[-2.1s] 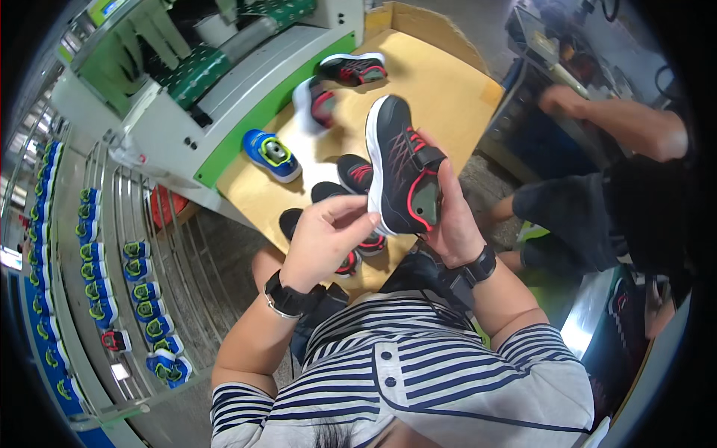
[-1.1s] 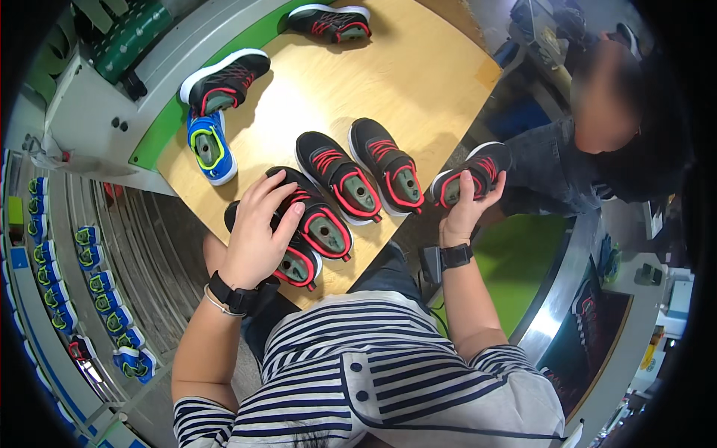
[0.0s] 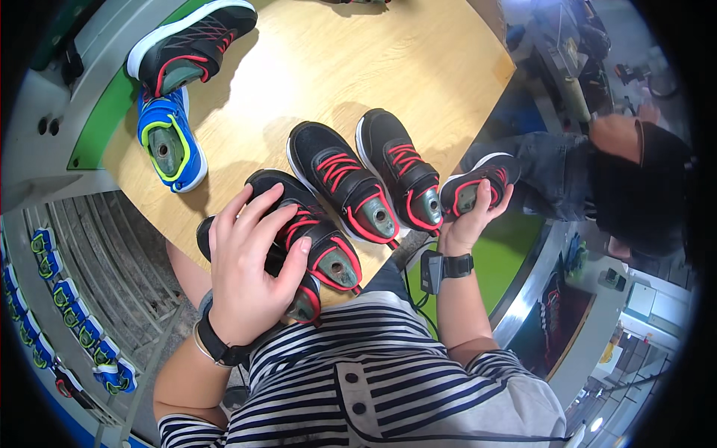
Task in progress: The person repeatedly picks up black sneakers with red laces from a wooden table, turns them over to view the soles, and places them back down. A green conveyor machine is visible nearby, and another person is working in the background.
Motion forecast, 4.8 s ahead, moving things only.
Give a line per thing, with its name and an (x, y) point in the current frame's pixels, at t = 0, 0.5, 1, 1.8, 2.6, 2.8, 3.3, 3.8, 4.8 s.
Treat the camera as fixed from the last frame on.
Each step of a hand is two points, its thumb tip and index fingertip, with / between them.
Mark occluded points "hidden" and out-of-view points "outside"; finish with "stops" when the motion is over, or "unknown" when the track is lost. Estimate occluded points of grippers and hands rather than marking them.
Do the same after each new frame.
black sneaker with red laces: (479, 185) (479, 183) (480, 180) (528, 183) (461, 110) hidden hidden hidden hidden
black sneaker with red laces: (188, 47) (188, 47) (188, 47) (188, 47) (194, 18) hidden hidden hidden hidden
black sneaker with red laces: hidden hidden hidden hidden hidden hidden hidden outside (412, 56)
left hand: (296, 245)/(290, 211) (294, 244)/(289, 211) (285, 242)/(287, 214) (290, 223)/(288, 201) (187, 38)/outside unknown
right hand: (488, 183)/(509, 185) (488, 179)/(506, 181) (472, 170)/(506, 178) (534, 191)/(524, 138) (461, 125)/(479, 85) unknown

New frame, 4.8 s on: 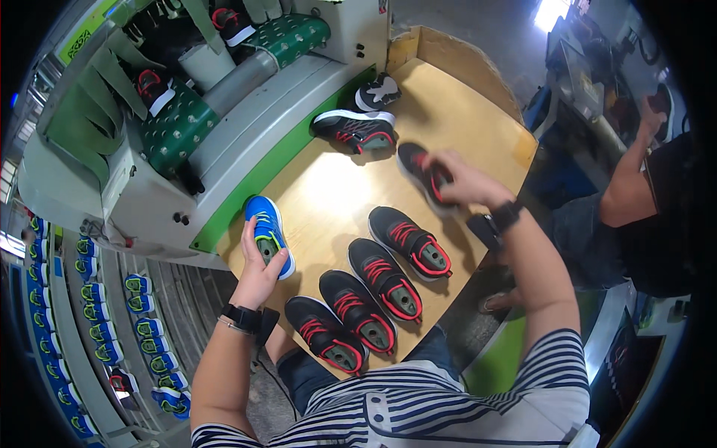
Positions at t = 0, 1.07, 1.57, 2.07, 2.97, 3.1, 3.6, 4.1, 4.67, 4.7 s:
black sneaker with red laces: (355, 130) (377, 174) (193, 136) (147, 107) (147, 107) (143, 91) (197, 90) (407, 296) (401, 306) (401, 305)
black sneaker with red laces: (428, 177) (434, 222) (429, 211) (379, 107) (252, 18) (252, 18) (252, 18) hidden hidden hidden
left hand: (283, 252)/(252, 218) (333, 275)/(259, 209) (209, 147)/(157, 124) (243, 197)/(211, 167) (231, 147)/(173, 133) (176, 94)/(124, 109) (190, 126)/(187, 107) (363, 327)/(356, 233) (351, 332)/(350, 243) (352, 330)/(349, 244)
right hand: (442, 193)/(425, 168) (397, 143)/(378, 124) (444, 232)/(448, 194) (408, 113)/(412, 65) (544, 98)/(529, 77) (531, 146)/(520, 123) (482, 223)/(467, 181) (446, 280)/(423, 211) (437, 309)/(427, 214) (437, 309)/(428, 214)

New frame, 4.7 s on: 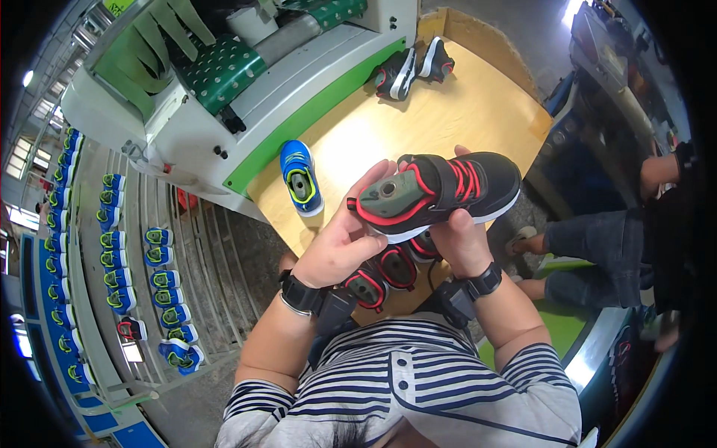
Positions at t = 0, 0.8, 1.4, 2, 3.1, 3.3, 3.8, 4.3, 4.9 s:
black sneaker with red laces: (432, 195) (433, 192) (420, 195) (181, 44) hidden hidden hidden hidden hidden
black sneaker with red laces: (394, 73) (394, 73) (394, 73) (394, 73) (394, 73) (391, 71) (372, 108) (354, 125) (214, 35)
black sneaker with red laces: hidden (435, 91) (435, 91) (435, 91) (479, 162) (491, 171) (489, 178) (489, 175) outside
left hand: (381, 247)/(383, 166) (390, 234)/(384, 172) (396, 240)/(374, 147) (189, 46)/(168, 43) (365, 134)/(344, 106) (392, 97)/(351, 80) (356, 130)/(343, 96) (348, 118)/(336, 130) (214, 24)/(185, 22)
right hand: (462, 214)/(452, 149) (465, 196)/(433, 166) (454, 188)/(421, 163) (475, 174)/(470, 163) (472, 183)/(487, 150) (484, 204)/(506, 169) (480, 208)/(505, 177) (486, 205)/(509, 177) outside

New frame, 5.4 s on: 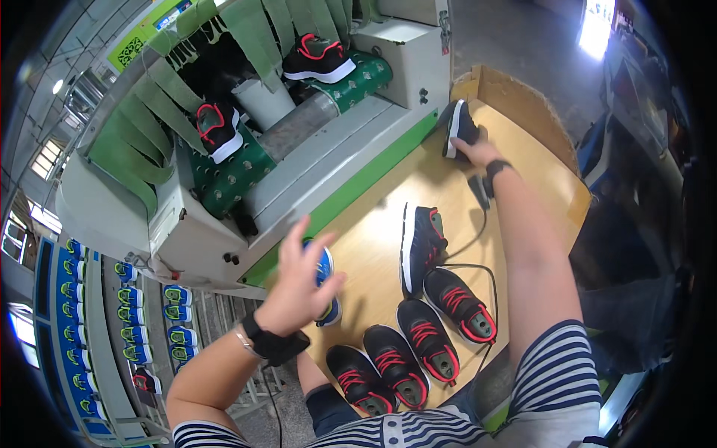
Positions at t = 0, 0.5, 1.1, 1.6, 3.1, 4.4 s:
black sneaker with red laces: (460, 130) (453, 135) (576, 289) (512, 266) (488, 283) (488, 283)
black sneaker with red laces: (422, 246) (422, 231) (382, 269) (377, 273) (371, 272) (371, 272)
black sneaker with red laces: hidden hidden (429, 190) (429, 190) (531, 275) (519, 260)
left hand: (340, 278)/(331, 233) (432, 259)/(397, 217) (382, 259)/(380, 235) (369, 260)/(360, 240) (483, 294)/(480, 263) (309, 333)/(306, 317)
right hand: (457, 138)/(482, 124) (448, 131)/(462, 133) (596, 316)/(614, 263) (502, 294)/(531, 256) (518, 315)/(557, 266) (516, 284)/(536, 248)

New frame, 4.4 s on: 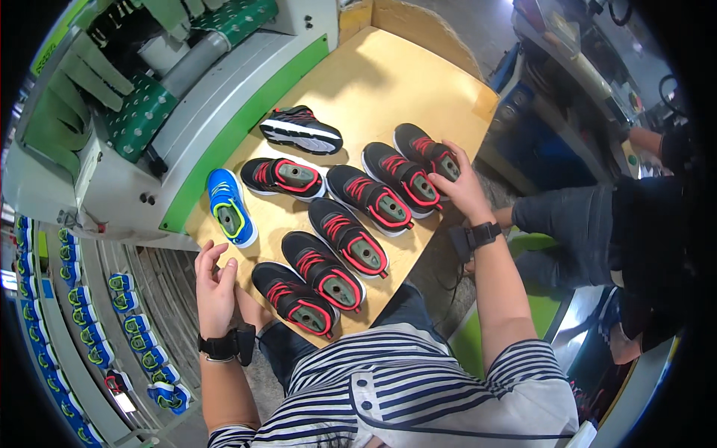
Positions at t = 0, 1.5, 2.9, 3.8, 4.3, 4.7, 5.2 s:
black sneaker with red laces: (301, 131) (303, 222) (272, 272) (291, 268) (426, 211) (485, 152) (456, 148)
left hand: (232, 262)/(227, 246) (197, 286)/(210, 245) (252, 263)/(255, 244) (286, 276)/(258, 251) (239, 230)/(221, 198) (279, 278)/(272, 252) (317, 291)/(304, 259)
right hand: (431, 177)/(444, 140) (360, 213)/(304, 174) (350, 305)/(340, 263) (334, 311)/(338, 247) (450, 242)/(472, 204) (488, 168)/(508, 155) (454, 165)/(470, 143)

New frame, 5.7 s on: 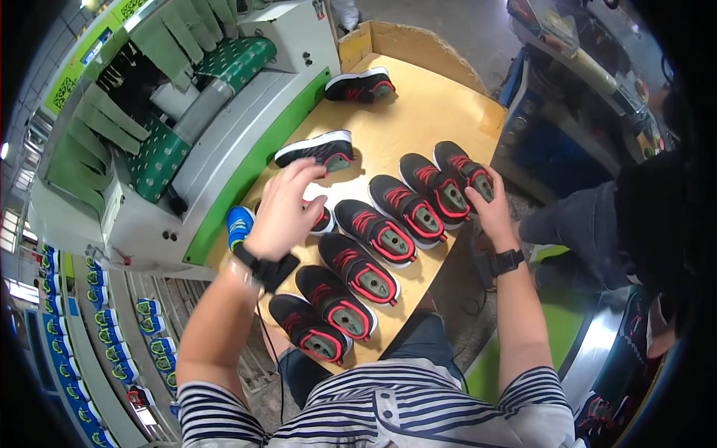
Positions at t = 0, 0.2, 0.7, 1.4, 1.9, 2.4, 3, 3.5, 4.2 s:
black sneaker with red laces: (435, 188) (435, 188) (435, 188) (435, 188) (435, 188) (435, 188) (435, 188) (435, 188) (260, 33)
black sneaker with red laces: (464, 171) (465, 172) (464, 173) (330, 46) (198, 53) (198, 53) (198, 53) (198, 53) hidden
black sneaker with red laces: (360, 86) (360, 86) (360, 86) (360, 86) (360, 86) (345, 109) (142, 212) (150, 199) (137, 146)
black sneaker with red laces: (316, 153) (331, 136) (332, 139) (162, 130) (135, 126) (135, 126) (135, 126) (135, 126) hidden
left hand: (324, 201)/(321, 171) (327, 181)/(326, 128) (320, 123)/(302, 105) (160, 125)/(145, 100) (179, 191)/(150, 163) (235, 254)/(218, 213) (128, 226)/(128, 205) (143, 205)/(138, 187) (126, 130)/(119, 134)
right hand: (468, 189)/(481, 166) (467, 194)/(483, 169) (467, 196)/(483, 171) (352, 57)/(371, 21) (314, 39)/(316, 26) (355, 138)/(368, 112) (631, 136)/(625, 121) (616, 138)/(609, 109) (273, 19)/outside

